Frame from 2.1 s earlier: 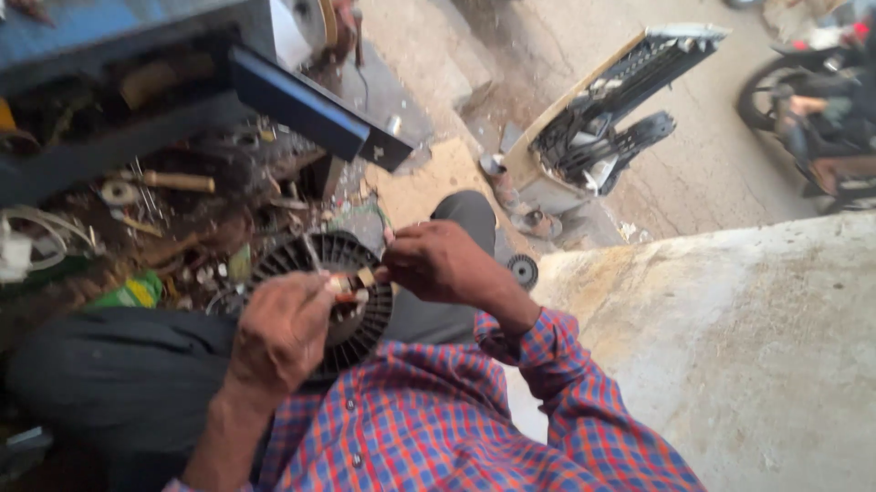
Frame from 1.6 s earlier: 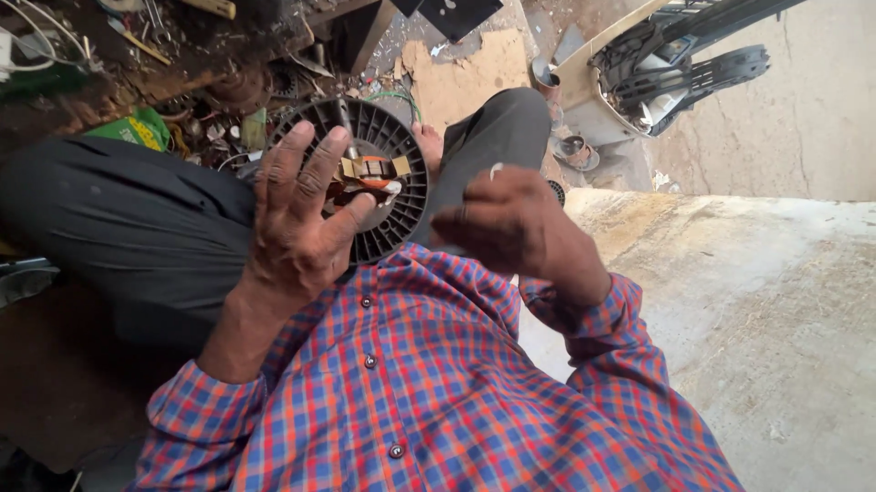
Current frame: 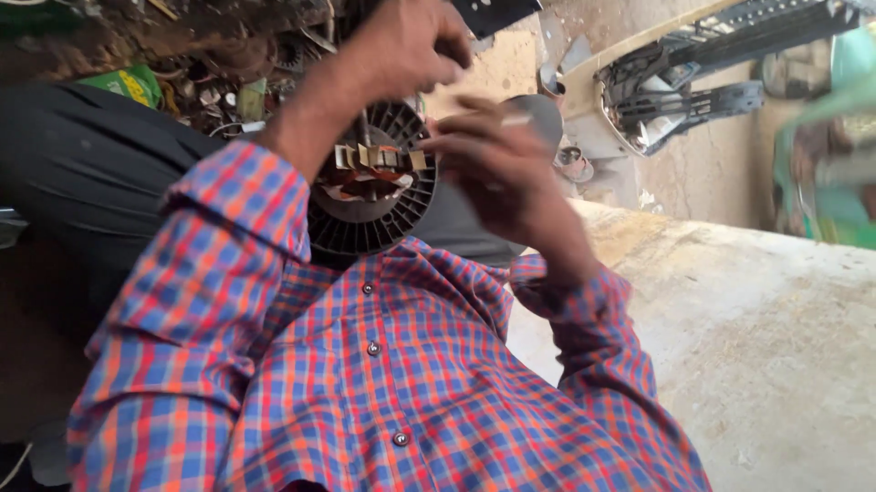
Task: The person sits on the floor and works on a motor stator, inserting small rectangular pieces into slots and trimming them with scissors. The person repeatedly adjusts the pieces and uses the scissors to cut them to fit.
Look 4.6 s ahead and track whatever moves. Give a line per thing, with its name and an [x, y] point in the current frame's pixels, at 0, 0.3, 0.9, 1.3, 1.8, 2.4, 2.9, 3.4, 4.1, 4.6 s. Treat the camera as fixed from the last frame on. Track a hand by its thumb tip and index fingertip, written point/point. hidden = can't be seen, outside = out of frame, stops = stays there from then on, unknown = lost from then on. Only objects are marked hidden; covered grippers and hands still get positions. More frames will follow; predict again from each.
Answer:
left hand: [469, 77]/[483, 59] [417, 34]/outside [389, 201]/[392, 181] [394, 190]/[378, 185] [351, 130]/[358, 117] [397, 96]/[386, 94] [370, 184]/[393, 182] [367, 128]/[365, 119] [384, 189]/[371, 187] [362, 132]/[369, 121]
right hand: [445, 163]/[430, 134] [414, 151]/[412, 137] [440, 219]/[441, 208] [392, 125]/[396, 116] [416, 256]/[396, 235] [391, 83]/[390, 71] [436, 249]/[424, 234] [399, 79]/[404, 71] [417, 148]/[413, 141] [411, 231]/[388, 211]

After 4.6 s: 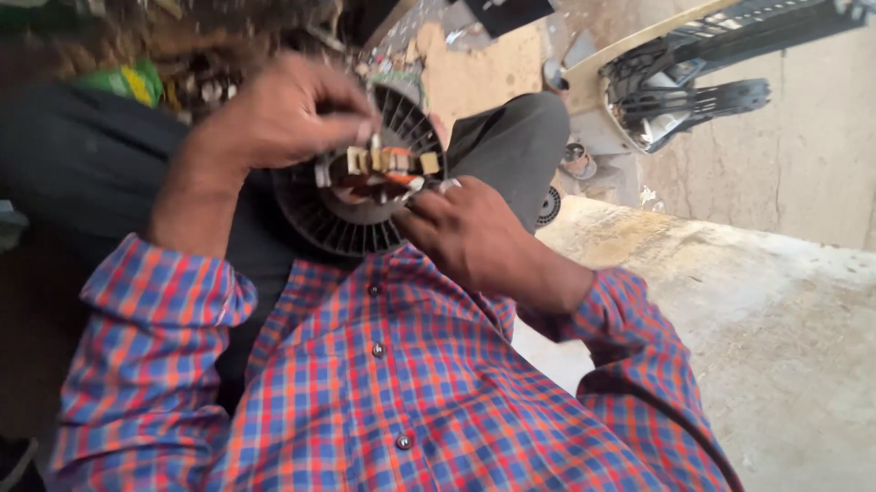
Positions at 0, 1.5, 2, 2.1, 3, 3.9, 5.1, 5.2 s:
motor stator with copper windings: [375, 172] [375, 172] [390, 168] [385, 169] [380, 167] [378, 182] [388, 189] [396, 191]
left hand: [370, 132]/[377, 121] [381, 110]/[375, 108] [385, 201]/[389, 196] [396, 193]/[388, 184] [396, 192]/[390, 184] [360, 173]/[339, 118] [392, 172]/[368, 172] [398, 161]/[375, 149]
right hand: [418, 232]/[396, 212] [391, 94]/[390, 85] [440, 234]/[432, 217] [448, 181]/[439, 176] [448, 197]/[443, 182] [457, 110]/[398, 115] [425, 172]/[394, 154] [439, 161]/[404, 143]

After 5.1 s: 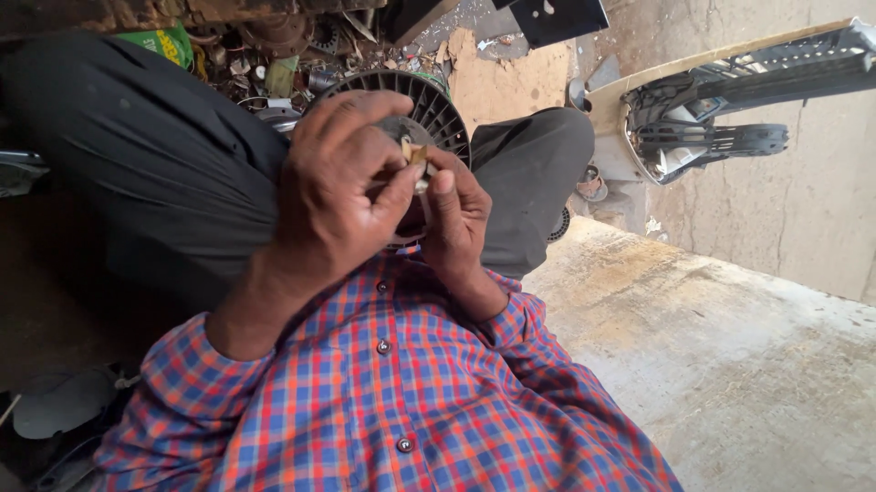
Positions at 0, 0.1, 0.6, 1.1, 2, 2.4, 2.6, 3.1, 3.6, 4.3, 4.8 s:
motor stator with copper windings: [411, 184] [418, 188] [437, 184] [426, 190] [367, 155] [410, 165] [418, 162] [413, 156] [386, 169] stops
left hand: [418, 168]/[396, 165] [427, 157]/[407, 142] [396, 193]/[392, 168] [406, 190]/[401, 127] [332, 168]/[329, 135] [376, 168]/[383, 146] [383, 165]/[386, 147] [374, 192]/[380, 133] [259, 139]/[229, 99] [257, 137]/[233, 93] [251, 144]/[228, 100]
right hand: [449, 172]/[419, 151] [464, 164]/[430, 141] [524, 169]/[472, 140] [491, 174]/[454, 146] [333, 171]/[340, 127] [357, 167]/[366, 124] [363, 164]/[371, 120] [364, 150]/[375, 104] [458, 136]/[482, 83] [390, 48]/[397, 51] [325, 33]/[363, 59]

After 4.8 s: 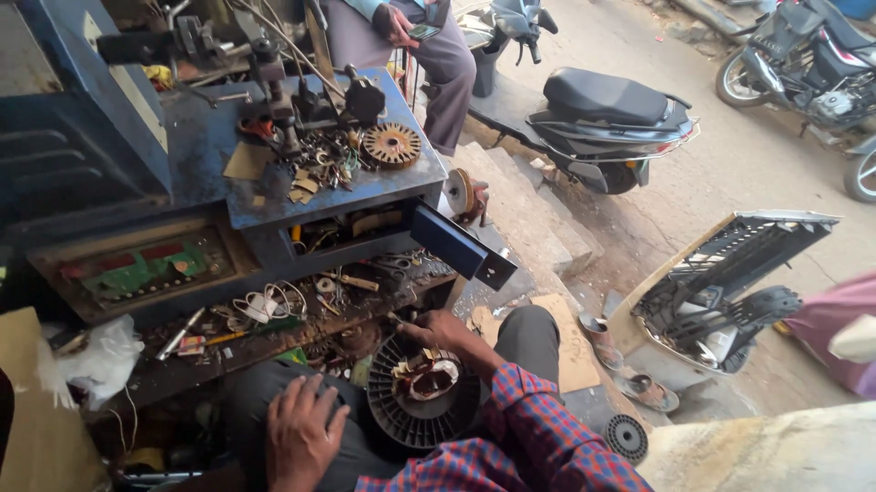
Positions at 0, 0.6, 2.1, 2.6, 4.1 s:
orange-handled scissors: [257, 128] [257, 128] [264, 133] [250, 148] [251, 176]
left hand: [347, 403]/[334, 378] [357, 382]/[342, 365] [268, 138]/[274, 116] [255, 136]/[258, 128] [259, 128]/[250, 136]
right hand: [387, 324]/[412, 334] [392, 318]/[413, 323] [414, 336]/[427, 344] [404, 329]/[418, 337] [393, 317]/[417, 327]

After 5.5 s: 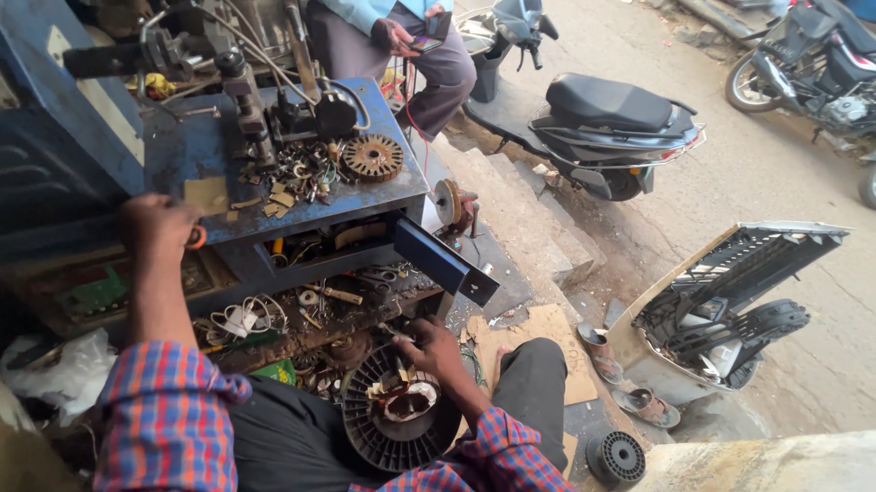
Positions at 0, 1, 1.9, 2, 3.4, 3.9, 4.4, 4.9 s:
orange-handled scissors: [193, 235] [367, 427] [436, 369] [438, 366] [402, 433] stops
tan insulation paper sheet: [207, 195] [391, 370] [372, 385] [376, 384] [365, 363] [365, 364] [368, 370] [381, 378]
left hand: [215, 188]/[183, 184] [368, 397]/[358, 371] [351, 378]/[342, 351] [357, 385]/[350, 357] [367, 368]/[360, 347] [366, 370]/[363, 349] [361, 380]/[358, 360] [370, 388]/[365, 365]
right hand: [382, 329]/[398, 321] [372, 442]/[368, 404] [428, 393]/[426, 368] [423, 383]/[427, 366] [410, 475]/[380, 414] [404, 465]/[382, 413] [404, 467]/[385, 415] [401, 456]/[389, 395]

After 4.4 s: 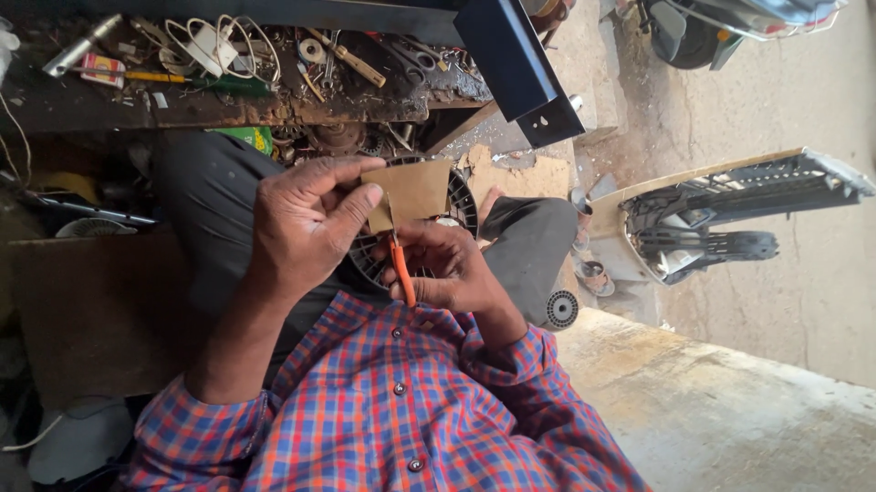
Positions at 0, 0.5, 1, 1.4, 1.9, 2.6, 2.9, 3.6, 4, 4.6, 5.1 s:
tan insulation paper sheet: [408, 191] [412, 203] [411, 205] [397, 211] [370, 171] [386, 191] [389, 194] [390, 187] [398, 204] [406, 213] [388, 220]
left hand: [376, 190]/[377, 164] [383, 201]/[382, 172] [387, 211]/[378, 168] [392, 212]/[400, 198] [360, 161]/[358, 142] [382, 177]/[377, 166] [382, 178]/[377, 167] [379, 177]/[376, 165] [386, 189]/[386, 175] [399, 199]/[387, 182] [396, 205]/[394, 204]
right hand: [399, 289]/[387, 231] [400, 280]/[397, 212] [393, 278]/[380, 242] [386, 283]/[374, 248] [398, 311]/[386, 239] [409, 298]/[391, 237] [415, 300]/[393, 238] [398, 286]/[385, 232] [401, 282]/[388, 229] [403, 274]/[392, 233] [390, 278]/[375, 237]

